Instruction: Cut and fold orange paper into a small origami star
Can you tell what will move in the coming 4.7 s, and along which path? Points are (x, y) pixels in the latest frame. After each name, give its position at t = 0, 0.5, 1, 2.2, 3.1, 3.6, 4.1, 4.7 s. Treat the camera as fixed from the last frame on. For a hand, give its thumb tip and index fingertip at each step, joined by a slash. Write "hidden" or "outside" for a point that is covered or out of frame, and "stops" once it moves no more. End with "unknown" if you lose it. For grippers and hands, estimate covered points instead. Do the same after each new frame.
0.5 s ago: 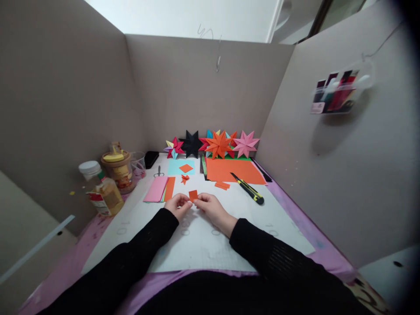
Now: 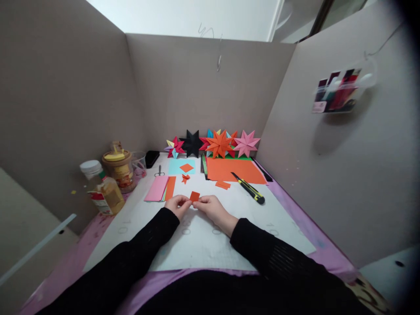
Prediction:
small folded orange paper: (194, 197) (194, 199) (194, 198) (194, 199) (192, 198) (192, 196) (181, 189) (188, 195)
left hand: (191, 201)/(189, 203) (191, 202)/(191, 202) (191, 201)/(191, 203) (192, 203)/(193, 202) (193, 201)/(191, 205) (194, 201)/(190, 205) (183, 191)/(181, 196) (191, 197)/(184, 205)
right hand: (194, 203)/(196, 209) (195, 205)/(197, 212) (195, 204)/(198, 211) (196, 204)/(199, 209) (200, 194)/(201, 195) (196, 201)/(199, 205) (195, 200)/(195, 203) (194, 201)/(198, 206)

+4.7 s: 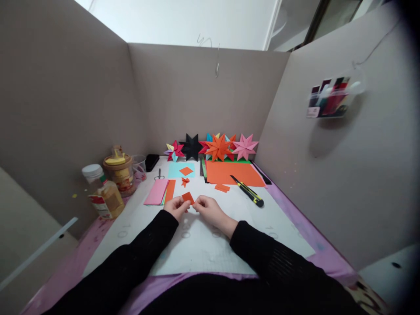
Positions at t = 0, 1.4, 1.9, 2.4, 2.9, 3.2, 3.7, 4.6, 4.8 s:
left hand: (191, 201)/(184, 209) (193, 203)/(194, 208) (196, 212)/(192, 201) (190, 202)/(188, 207) (189, 202)/(188, 200) (190, 201)/(186, 205) (193, 204)/(184, 194) (185, 194)/(188, 198) (185, 194)/(189, 198)
right hand: (194, 204)/(198, 209) (197, 203)/(194, 198) (201, 201)/(196, 199) (198, 199)/(197, 201) (199, 199)/(199, 199) (200, 198)/(202, 198) (198, 200)/(201, 199) (201, 201)/(198, 200) (199, 202)/(196, 201)

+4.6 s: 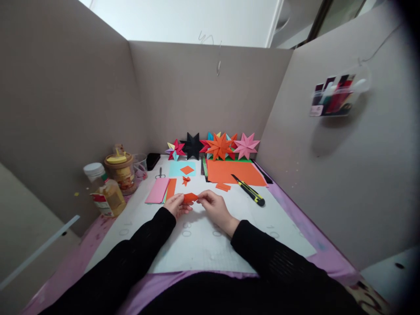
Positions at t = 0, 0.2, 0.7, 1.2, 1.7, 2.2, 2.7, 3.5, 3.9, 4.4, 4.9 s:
left hand: (185, 193)/(189, 197) (186, 193)/(190, 197) (189, 198)/(185, 196) (186, 198)/(179, 189) (187, 195)/(187, 196) (189, 199)/(183, 195) (192, 202)/(191, 199) (192, 202)/(190, 201) (193, 201)/(190, 202) (194, 202)/(190, 203) (194, 201)/(184, 200)
right hand: (202, 199)/(199, 199) (200, 200)/(196, 199) (197, 203)/(195, 203) (195, 210)/(189, 206) (197, 208)/(188, 199) (198, 202)/(195, 201) (200, 200)/(198, 200) (199, 199)/(199, 199) (198, 198)/(200, 200) (198, 198)/(202, 200) (199, 198)/(205, 191)

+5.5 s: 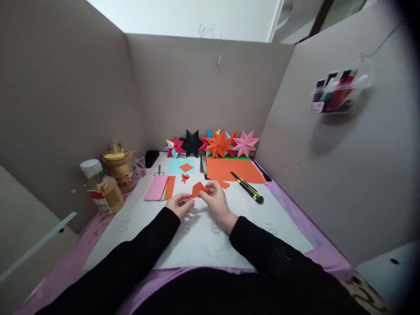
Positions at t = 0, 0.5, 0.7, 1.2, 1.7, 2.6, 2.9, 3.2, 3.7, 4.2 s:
small folded orange paper: (199, 189) (195, 191) (195, 191) (191, 188) (197, 191) (189, 198) (189, 198) (190, 195) stops
right hand: (202, 192)/(208, 187) (194, 199)/(197, 190) (193, 198)/(195, 201) (194, 196)/(194, 195) (199, 196)/(201, 195) (200, 200)/(196, 196) (198, 199)/(196, 195) (198, 198)/(196, 195) stops

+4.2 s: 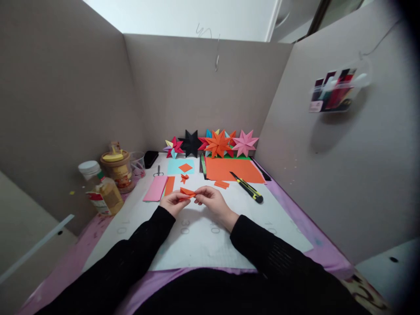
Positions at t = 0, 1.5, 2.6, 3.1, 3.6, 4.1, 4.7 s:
small folded orange paper: (188, 192) (187, 191) (190, 204) (190, 198) (191, 201) (193, 208) (191, 201)
right hand: (197, 196)/(196, 194) (195, 195)/(195, 195) (195, 201)/(193, 200) (191, 201)/(191, 202) (197, 194)/(196, 195) (195, 198)/(195, 201) (196, 198)/(189, 196)

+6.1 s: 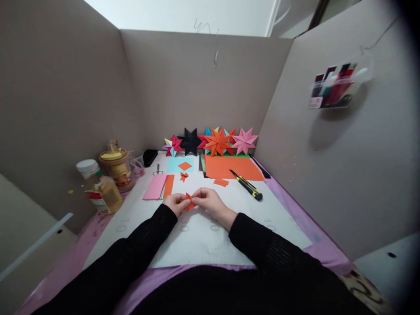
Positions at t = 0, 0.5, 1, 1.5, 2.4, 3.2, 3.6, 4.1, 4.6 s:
left hand: (192, 201)/(190, 203) (192, 198)/(191, 199) (194, 200)/(193, 194) (193, 199)/(191, 195) (195, 202)/(189, 196) (195, 203)/(191, 201) (194, 204)/(192, 203) stops

